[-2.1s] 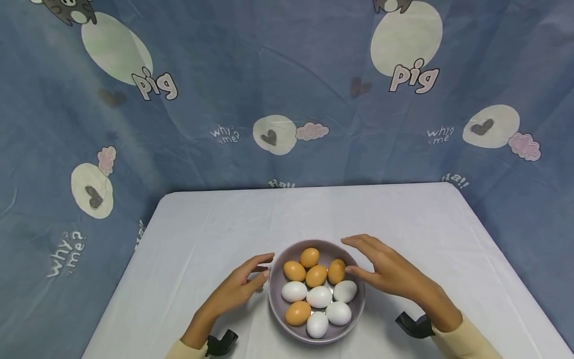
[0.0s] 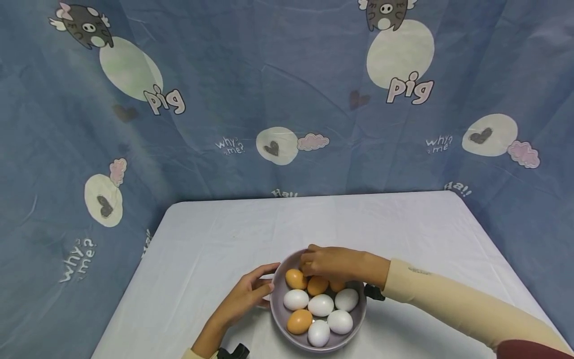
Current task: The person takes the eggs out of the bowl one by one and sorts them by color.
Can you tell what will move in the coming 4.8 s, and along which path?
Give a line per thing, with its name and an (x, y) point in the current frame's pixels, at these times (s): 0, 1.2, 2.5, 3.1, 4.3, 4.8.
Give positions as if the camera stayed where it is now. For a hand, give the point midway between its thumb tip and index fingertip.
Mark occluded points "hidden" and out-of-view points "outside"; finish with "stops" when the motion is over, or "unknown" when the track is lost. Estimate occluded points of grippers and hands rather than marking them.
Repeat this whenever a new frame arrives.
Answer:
brown egg: hidden hidden (373, 246) (395, 256) (391, 259) (391, 259)
right hand: (304, 278) (305, 272) (367, 246) (386, 255) (372, 242) (316, 255)

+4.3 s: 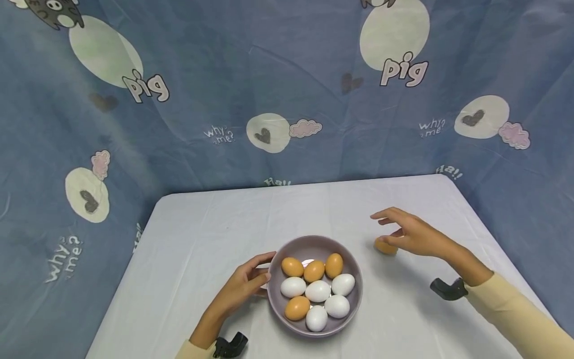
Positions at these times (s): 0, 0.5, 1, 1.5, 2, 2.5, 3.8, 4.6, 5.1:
brown egg: (292, 267) (292, 267) (292, 267) (292, 267) (293, 270) (295, 272) (346, 233) (404, 232) (403, 234)
right hand: (366, 230) (311, 245) (287, 257) (282, 267) (284, 276) (284, 280) (334, 237) (387, 233) (388, 234)

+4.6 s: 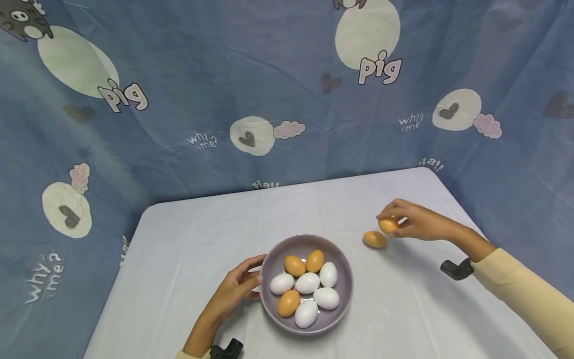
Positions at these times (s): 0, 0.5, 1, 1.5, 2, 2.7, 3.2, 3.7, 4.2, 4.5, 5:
brown egg: (388, 225) (389, 227) (388, 235) (386, 239) (384, 238) stops
right hand: (373, 228) (375, 228) (373, 236) (372, 239) (376, 233) (332, 227) (293, 248) (280, 258) (279, 266) (281, 272) (279, 276)

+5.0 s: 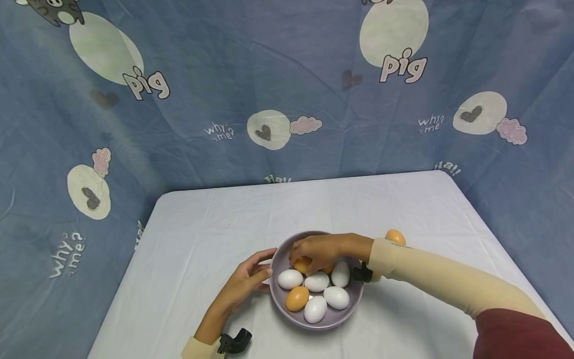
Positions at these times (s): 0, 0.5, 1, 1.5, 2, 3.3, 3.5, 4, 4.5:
brown egg: (303, 264) (303, 266) (309, 248) (342, 221) (390, 219) (413, 234) (413, 237) stops
right hand: (290, 270) (290, 271) (297, 253) (330, 225) (376, 222) (398, 233) (397, 234) (397, 237) (400, 233)

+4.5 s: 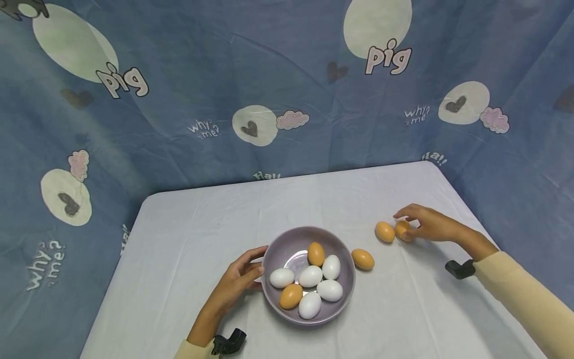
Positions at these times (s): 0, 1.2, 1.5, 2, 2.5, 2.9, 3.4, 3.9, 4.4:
brown egg: (316, 253) (316, 253) (316, 253) (314, 256) (312, 257) (308, 260) (307, 264) (307, 255) (335, 224)
right hand: (389, 226) (319, 232) (305, 239) (300, 253) (298, 259) (296, 262) (296, 266) (295, 257) (323, 228)

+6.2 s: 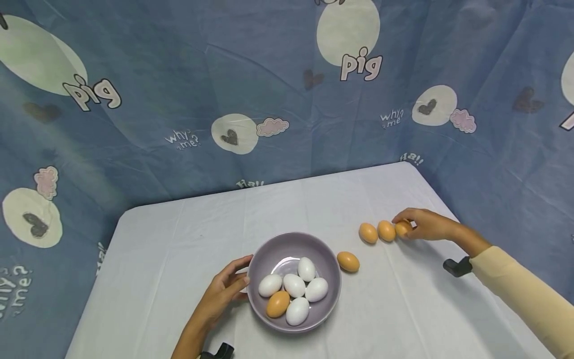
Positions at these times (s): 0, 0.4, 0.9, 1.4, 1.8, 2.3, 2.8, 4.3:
brown egg: (278, 304) (278, 304) (278, 304) (278, 304) (278, 304) (278, 304) (278, 304) (276, 282)
right hand: (388, 229) (387, 232) (385, 233) (383, 224) (341, 226) (280, 263) (261, 301) (266, 287)

